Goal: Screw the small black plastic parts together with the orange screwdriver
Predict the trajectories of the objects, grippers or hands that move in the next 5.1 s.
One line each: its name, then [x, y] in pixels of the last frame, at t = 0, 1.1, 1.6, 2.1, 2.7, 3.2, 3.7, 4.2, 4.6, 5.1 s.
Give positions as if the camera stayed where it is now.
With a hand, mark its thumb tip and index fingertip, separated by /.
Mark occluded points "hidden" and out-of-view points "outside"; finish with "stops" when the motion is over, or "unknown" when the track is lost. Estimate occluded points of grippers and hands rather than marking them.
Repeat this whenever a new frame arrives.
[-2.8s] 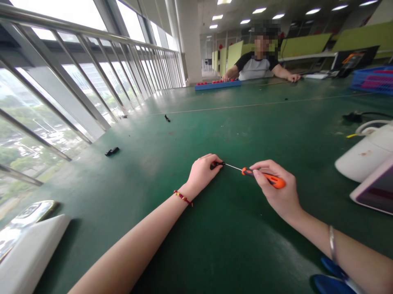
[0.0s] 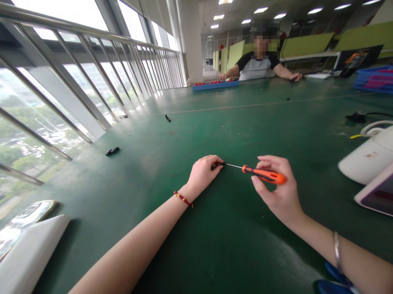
right hand: [253, 177]/[259, 162] [254, 176]/[263, 159] [250, 178]/[250, 171] [252, 177]/[253, 171] [250, 180]/[252, 169] [250, 177]/[251, 173] [253, 176]/[258, 164] [252, 177]/[255, 165] [251, 177]/[254, 166] [251, 177]/[251, 174]

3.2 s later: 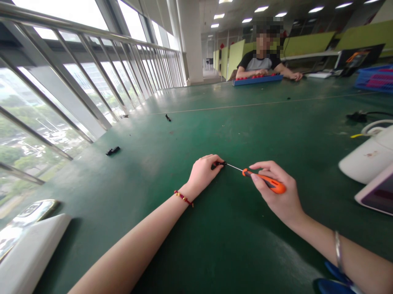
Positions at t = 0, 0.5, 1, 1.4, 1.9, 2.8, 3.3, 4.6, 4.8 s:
right hand: [251, 176]/[251, 172] [253, 175]/[258, 163] [253, 176]/[256, 164] [251, 176]/[254, 165] [251, 176]/[251, 173] [255, 175]/[263, 158] [250, 175]/[251, 171] [253, 177]/[259, 161] [250, 179]/[246, 180]

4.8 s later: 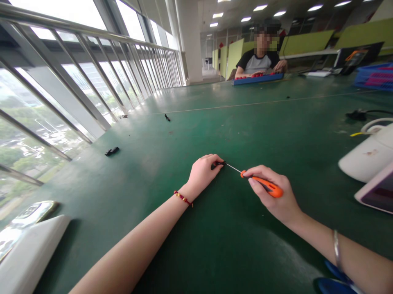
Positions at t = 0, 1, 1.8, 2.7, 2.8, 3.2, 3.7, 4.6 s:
orange and black screwdriver: [257, 180] [243, 179] [243, 180] [242, 181] [242, 181] [242, 181] [242, 181] [255, 173]
right hand: [250, 179]/[246, 179] [238, 188]/[234, 180] [238, 190]/[233, 180] [238, 190]/[232, 181] [238, 190]/[232, 181] [238, 190]/[232, 181] [238, 190]/[232, 181] [246, 177]/[243, 172]

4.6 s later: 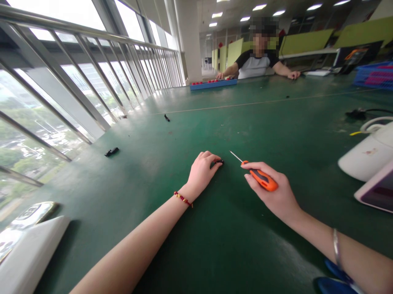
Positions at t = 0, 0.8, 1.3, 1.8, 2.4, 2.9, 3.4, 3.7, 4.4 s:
small black plastic part: [220, 162] [219, 164] [219, 164] [220, 166] [221, 166] [220, 165] [221, 164] [221, 169] [127, 167]
left hand: [221, 163]/[221, 162] [220, 166]/[222, 166] [221, 167]/[222, 166] [221, 167]/[223, 167] [221, 167]/[223, 168] [221, 166]/[223, 166] [221, 164]/[222, 164] [223, 171]/[224, 171] [133, 168]/[132, 167]
right hand: [245, 177]/[242, 171] [249, 178]/[252, 178] [248, 176]/[251, 172] [251, 177]/[255, 166] [248, 178]/[249, 171] [253, 175]/[250, 173] [250, 174]/[249, 171] [249, 174]/[247, 173] [247, 177]/[245, 177]

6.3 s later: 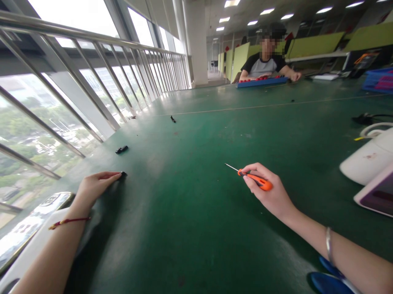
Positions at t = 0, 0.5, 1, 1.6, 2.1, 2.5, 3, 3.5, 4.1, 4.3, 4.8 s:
orange and black screwdriver: [251, 177] [251, 176] [254, 173] [256, 177] [257, 178] [256, 178] [257, 176] [257, 176] [256, 171] [257, 177] [255, 171]
small black plastic part: [123, 175] [166, 161] [222, 164] stops
left hand: [122, 175]/[118, 175] [167, 163]/[165, 162] [223, 166]/[227, 165] [221, 165]/[225, 163] [220, 166]/[224, 165] stops
right hand: [244, 178]/[243, 177] [243, 177]/[243, 175] [248, 176]/[246, 172] [249, 178]/[248, 178] [250, 178]/[249, 178] [250, 176]/[249, 178] [251, 174]/[249, 177] [249, 174]/[250, 174] [251, 176]/[256, 162] [248, 175]/[249, 174] [250, 176]/[252, 166]

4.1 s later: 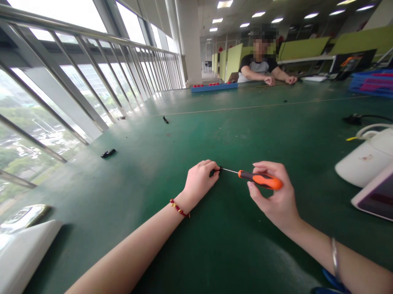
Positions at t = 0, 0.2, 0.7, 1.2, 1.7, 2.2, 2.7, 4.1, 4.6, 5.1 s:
orange and black screwdriver: [255, 177] [255, 184] [253, 178] [254, 187] [255, 186] [255, 184] [253, 178] [256, 185] [254, 185] [252, 177]
right hand: [249, 183]/[255, 168] [246, 182]/[246, 181] [248, 183]/[250, 172] [249, 186]/[250, 170] [246, 184]/[248, 172] [245, 184]/[244, 181] [248, 183]/[250, 173] [245, 184]/[245, 176] [245, 183]/[245, 177] [248, 183]/[250, 172]

